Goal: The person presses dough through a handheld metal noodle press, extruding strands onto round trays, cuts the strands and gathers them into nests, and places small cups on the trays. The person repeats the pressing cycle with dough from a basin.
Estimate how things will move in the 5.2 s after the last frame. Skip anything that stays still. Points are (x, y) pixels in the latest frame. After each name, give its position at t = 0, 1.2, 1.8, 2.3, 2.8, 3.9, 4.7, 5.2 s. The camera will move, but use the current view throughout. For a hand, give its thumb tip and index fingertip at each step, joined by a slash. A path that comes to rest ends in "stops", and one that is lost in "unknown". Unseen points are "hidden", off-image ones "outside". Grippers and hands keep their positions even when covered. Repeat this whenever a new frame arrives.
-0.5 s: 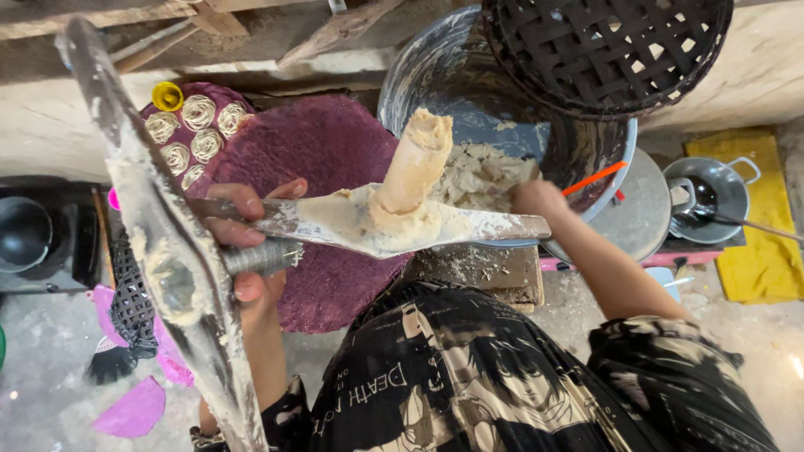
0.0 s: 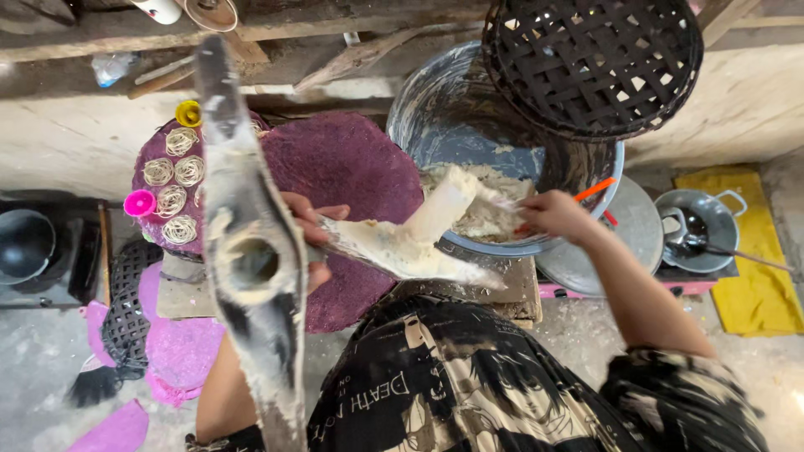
metal noodle press body with cylinder and handles: (253, 261) (439, 166) (461, 174) (411, 150) (431, 156) (416, 152) (309, 232) (360, 217)
wooden press plunger with crossbar handle: (404, 249) hidden hidden (469, 196) (467, 199) (455, 210) (445, 198) (394, 156)
long wooden dough spatula: (502, 202) (546, 162) (542, 155) (539, 107) (534, 156) (499, 152) (539, 230) hidden
scooped lump of pale dough: hidden (435, 159) (465, 167) (412, 118) (433, 131) (420, 131) (305, 224) hidden
left hand: (322, 268)/(320, 229) (434, 162)/(429, 140) (456, 175)/(449, 151) (433, 145)/(427, 118) (444, 150)/(436, 125) (418, 124)/(431, 117) (327, 237)/(316, 189) (382, 229)/(370, 192)
right hand: (521, 214)/(518, 208) (563, 170)/(538, 142) (528, 166)/(550, 153) (561, 156)/(564, 141) (558, 180)/(568, 163) (541, 174)/(548, 155) (501, 219)/(430, 220) (439, 248)/(430, 162)

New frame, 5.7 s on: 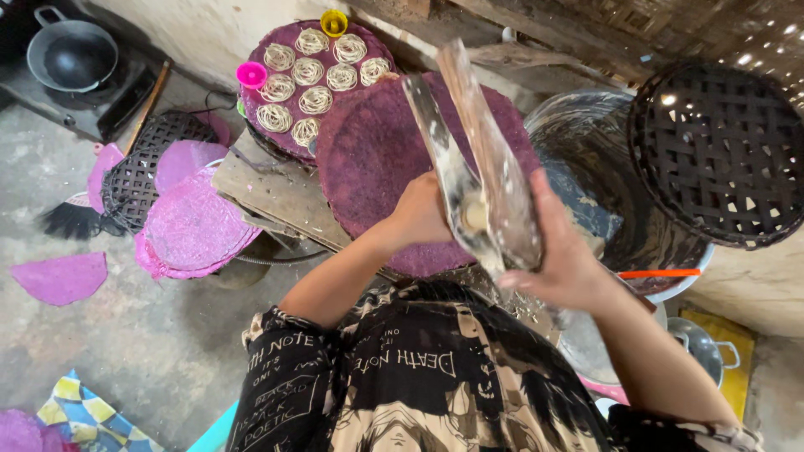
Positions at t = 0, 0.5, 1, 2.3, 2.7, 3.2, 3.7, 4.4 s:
metal noodle press body with cylinder and handles: (464, 206) (487, 235) (465, 222) (473, 225) (422, 196) (406, 187) (386, 193) (414, 168)
wooden press plunger with crossbar handle: (499, 176) (538, 198) (494, 197) (506, 208) (446, 173) (436, 168) (419, 184) (443, 149)
left hand: (476, 227)/(474, 190) (399, 117)/(432, 27) (341, 82)/(399, 48) (359, 74)/(421, 52) (285, 42)/(334, 43) (242, 43)/(295, 13) (225, 59)/(278, 21) (263, 8)/(319, 38)
right hand: (511, 275)/(548, 188) (613, 273)/(526, 263) (562, 253)/(517, 256) (573, 286)/(537, 286) (506, 224)/(493, 251) (511, 227)/(496, 238) (490, 243)/(483, 246) (512, 195)/(499, 223)

